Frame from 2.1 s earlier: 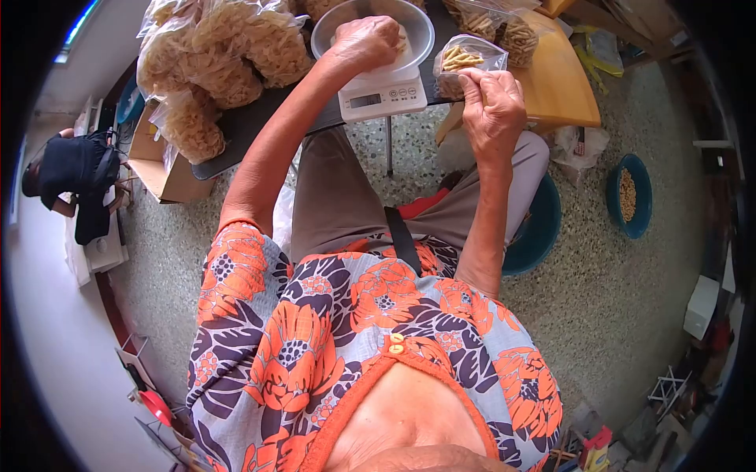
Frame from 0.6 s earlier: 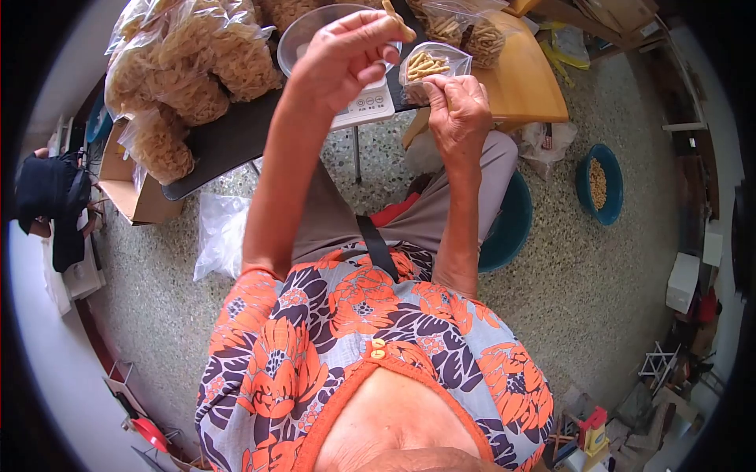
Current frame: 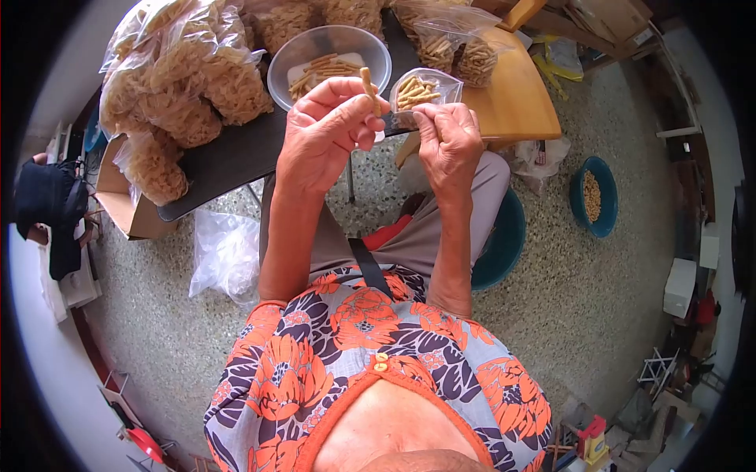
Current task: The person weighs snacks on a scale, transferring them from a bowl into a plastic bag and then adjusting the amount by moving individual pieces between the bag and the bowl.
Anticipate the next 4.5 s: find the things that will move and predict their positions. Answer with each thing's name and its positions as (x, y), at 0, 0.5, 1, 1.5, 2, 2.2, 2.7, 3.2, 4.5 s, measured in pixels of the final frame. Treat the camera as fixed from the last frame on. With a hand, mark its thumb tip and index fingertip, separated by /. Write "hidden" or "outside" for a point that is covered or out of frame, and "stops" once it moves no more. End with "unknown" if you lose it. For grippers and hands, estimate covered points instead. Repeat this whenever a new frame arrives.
tan snack stick: (370, 90) (387, 84) (396, 87) hidden hidden hidden hidden hidden hidden
left hand: (356, 97)/(366, 90) (375, 103)/(376, 90) (381, 97)/(383, 87) (425, 129)/(428, 118) (373, 114)/(371, 108) (310, 78)/(309, 78) (311, 70)/(305, 77) (347, 76)/(347, 71) (320, 83)/(315, 81)

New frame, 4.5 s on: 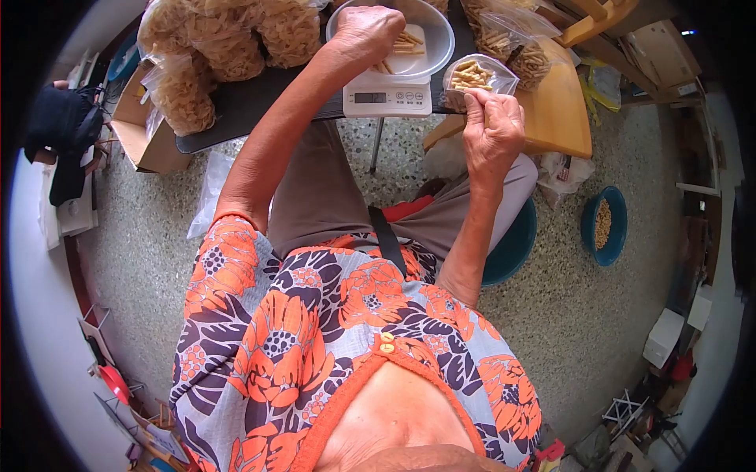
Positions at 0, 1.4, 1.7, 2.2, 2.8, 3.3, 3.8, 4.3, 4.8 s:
left hand: (377, 45)/(372, 41) (473, 66)/(475, 59) (405, 23)/(407, 20) (401, 51)/(405, 46) (448, 37)/(447, 45) (444, 43)/(447, 36) (389, 68)/(390, 56) (413, 40)/(414, 37) (485, 75)/(488, 67)

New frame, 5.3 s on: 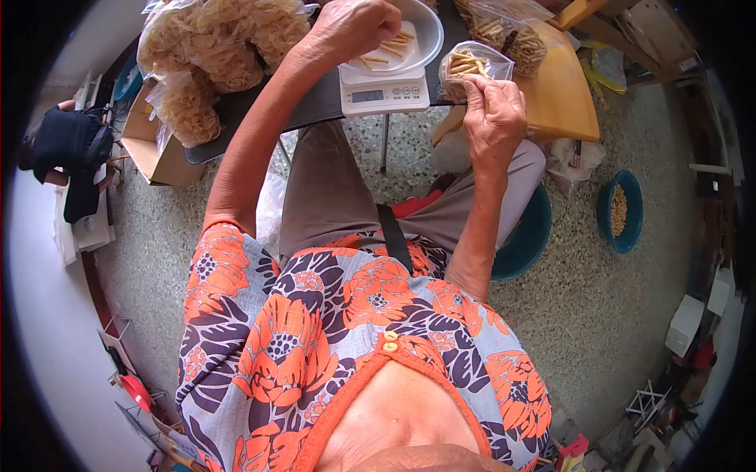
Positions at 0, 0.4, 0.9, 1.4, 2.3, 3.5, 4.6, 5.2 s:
left hand: (387, 29)/(387, 27) (378, 52)/(380, 48) (418, 35)/(422, 30) (484, 55)/(485, 41) (393, 44)/(395, 42) (459, 14)/(463, 7) (395, 43)/(386, 42) (429, 8)/(432, 10)

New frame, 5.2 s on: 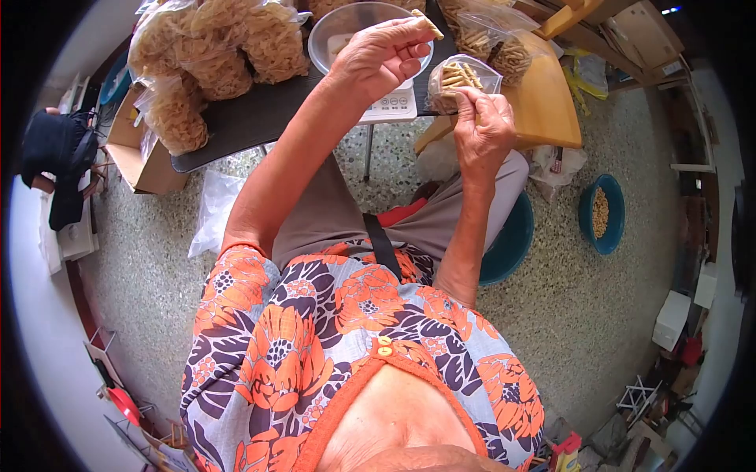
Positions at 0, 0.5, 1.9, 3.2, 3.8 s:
left hand: (422, 21)/(425, 23) (442, 25)/(442, 19) (413, 21)/(418, 23) (386, 44)/(389, 42) (411, 39)/(407, 41)

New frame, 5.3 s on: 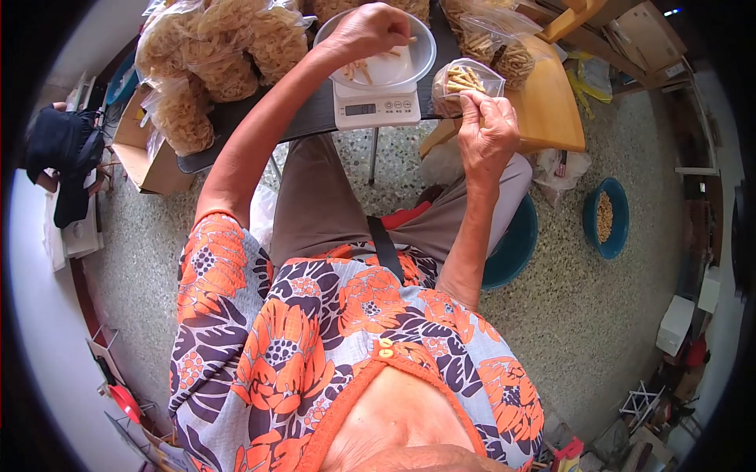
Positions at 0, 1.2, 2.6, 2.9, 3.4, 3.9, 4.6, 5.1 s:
left hand: (404, 49)/(402, 43) (379, 43)/(374, 43) (450, 43)/(452, 37) (392, 39)/(389, 38) (389, 47)/(379, 44) (427, 31)/(434, 33) (372, 25)/(367, 24) (379, 44)/(366, 49)

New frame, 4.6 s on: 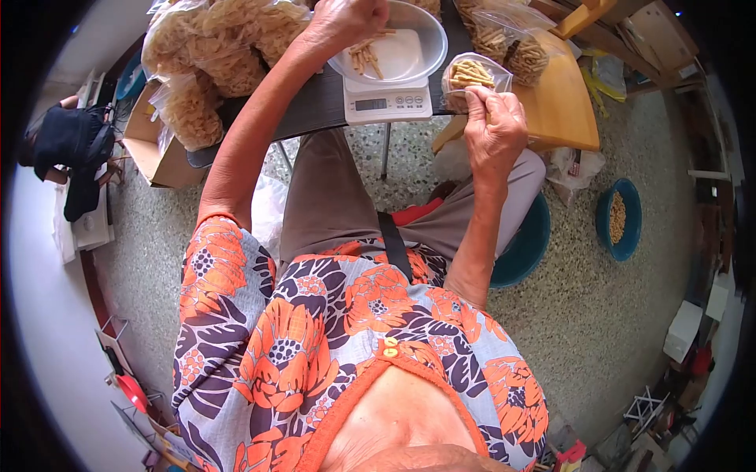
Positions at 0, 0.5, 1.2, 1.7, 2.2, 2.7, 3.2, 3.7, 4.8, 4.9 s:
tan snack stick: hidden hidden (428, 17) (481, 57) hidden hidden hidden hidden hidden hidden
left hand: (381, 19)/(376, 18) (390, 38)/(376, 44) (417, 15)/(424, 16) (474, 57)/(473, 49) (380, 35)/(377, 36) (383, 42)/(385, 41) (382, 43)/(381, 39) (411, 9)/(417, 11) (368, 44)/(370, 42) (368, 45)/(371, 44)

